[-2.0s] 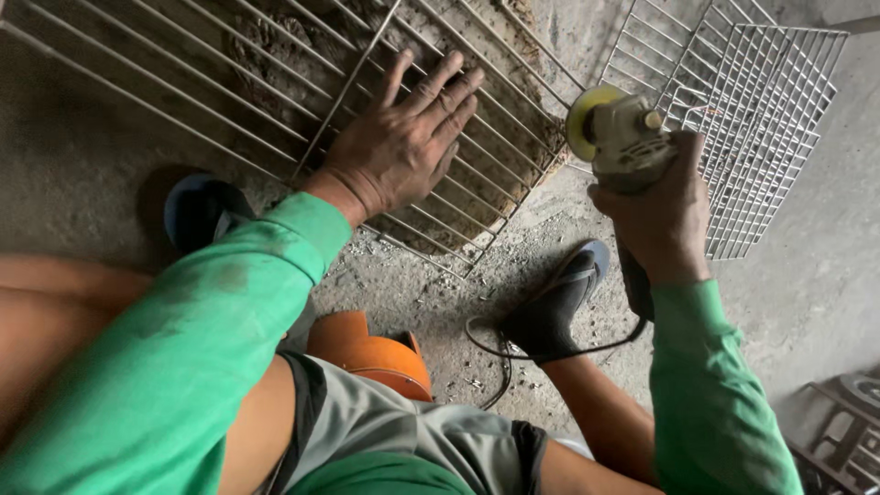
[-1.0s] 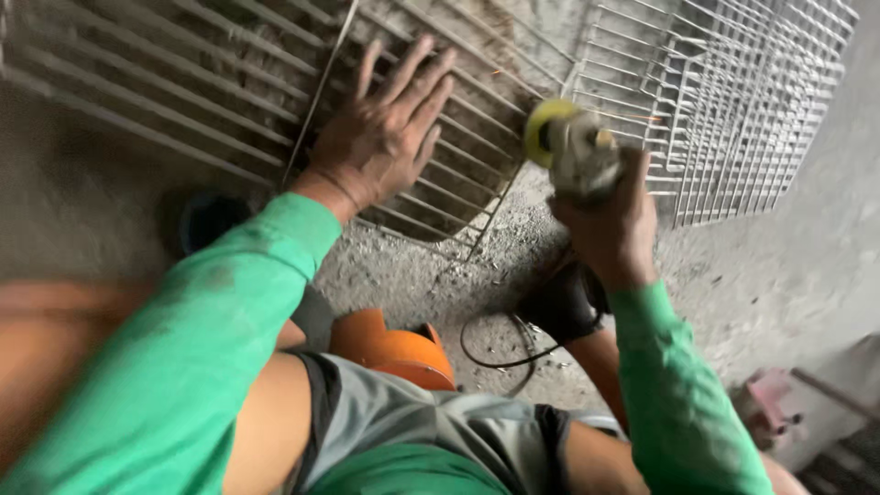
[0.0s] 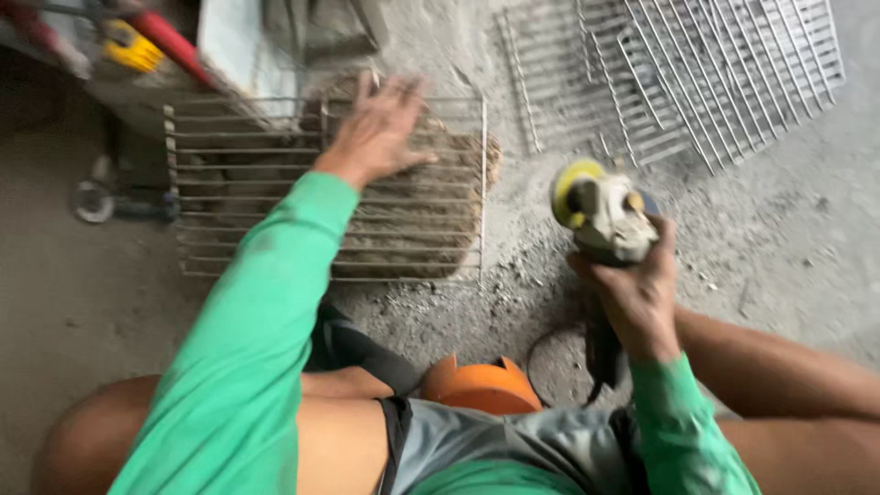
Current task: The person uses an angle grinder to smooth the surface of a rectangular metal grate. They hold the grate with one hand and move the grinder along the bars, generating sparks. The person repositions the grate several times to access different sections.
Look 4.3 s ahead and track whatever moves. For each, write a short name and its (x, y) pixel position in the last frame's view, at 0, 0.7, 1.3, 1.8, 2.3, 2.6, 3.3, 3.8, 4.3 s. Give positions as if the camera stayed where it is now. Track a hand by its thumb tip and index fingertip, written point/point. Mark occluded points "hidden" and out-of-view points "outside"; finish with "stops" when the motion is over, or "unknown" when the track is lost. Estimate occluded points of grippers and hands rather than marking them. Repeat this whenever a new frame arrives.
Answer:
rectangular metal wire grate: (327, 188) (339, 197) (290, 257) (319, 246) (328, 253) (272, 253) (277, 254) (304, 256) (285, 261)
angle grinder with yellow disc: (612, 237) (637, 236) (539, 260) (526, 258) (534, 257) (525, 284) (520, 281) (510, 250) (514, 235)
left hand: (433, 165)/(417, 79) (372, 188)/(336, 140) (385, 232)/(378, 228) (383, 232)/(360, 234) (352, 261)/(352, 253) (344, 255)/(345, 263) (352, 267)/(349, 274) (379, 223)/(353, 210) (379, 214)/(352, 202)
right hand: (574, 260)/(624, 213) (601, 258)/(646, 199) (512, 309)/(534, 221) (507, 293)/(529, 228) (509, 288)/(524, 234) (518, 331)/(524, 249) (509, 322)/(516, 248) (483, 288)/(517, 226) (483, 270)/(530, 196)

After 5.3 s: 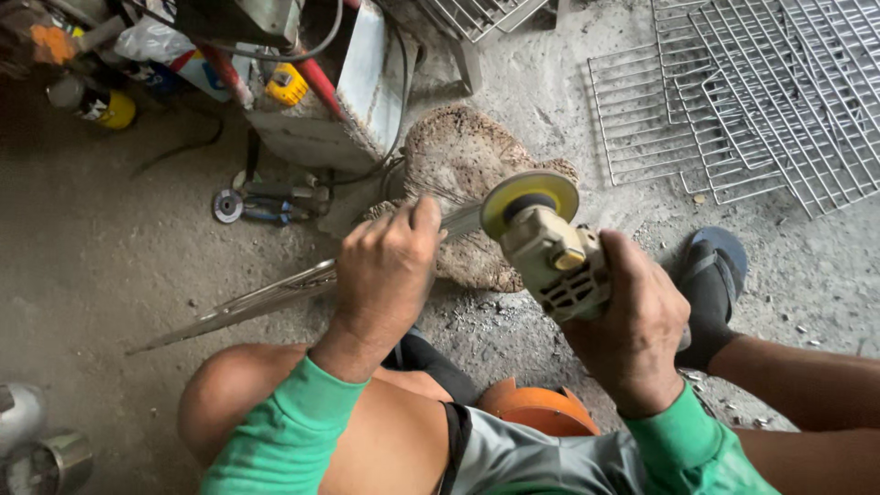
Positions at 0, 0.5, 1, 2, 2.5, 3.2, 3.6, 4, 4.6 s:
rectangular metal wire grate: (323, 278) (321, 286) (311, 263) (301, 238) (297, 239) (327, 245) (345, 251) (356, 277) (358, 249)
angle grinder with yellow disc: (557, 264) (597, 252) (614, 265) (647, 235) (629, 245) (615, 276) (592, 276) (631, 228) (581, 241)
left hand: (439, 228)/(426, 217) (431, 220)/(424, 219) (424, 239)/(426, 234) (438, 248)/(429, 250) (433, 239)/(426, 251) (435, 226)/(435, 229) (445, 235)/(433, 228) (458, 230)/(454, 235) (431, 217)/(420, 213)
right hand: (557, 285)/(609, 231) (560, 288)/(641, 221) (587, 319)/(641, 228) (656, 314)/(652, 226) (625, 311)/(628, 215) (582, 323)/(628, 239) (570, 308)/(649, 245) (589, 275)/(671, 212) (563, 283)/(595, 212)

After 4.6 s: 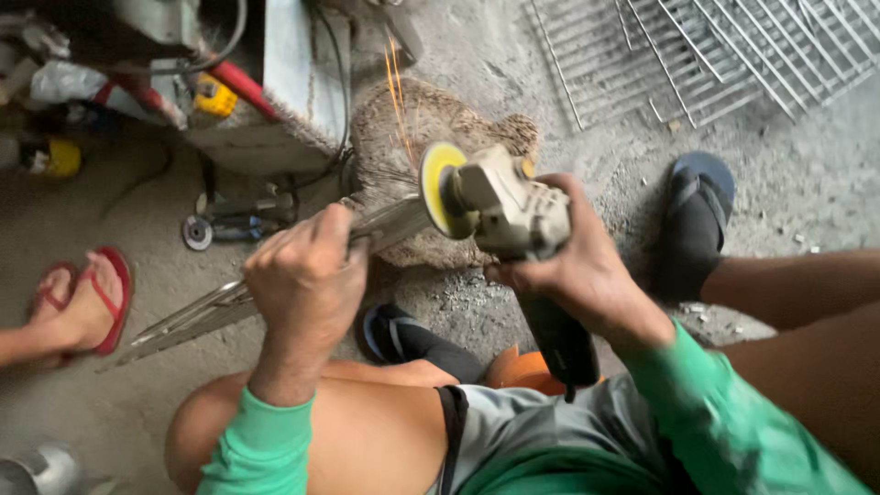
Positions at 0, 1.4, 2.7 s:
rectangular metal wire grate: (282, 279) (324, 247) (364, 252)
angle grinder with yellow disc: (520, 227) (581, 218) (514, 276)
left hand: (359, 230)/(342, 230) (418, 306)/(417, 308) (453, 325)/(455, 313)
right hand: (505, 275)/(531, 194) (562, 258)/(592, 191) (522, 299)/(524, 259)

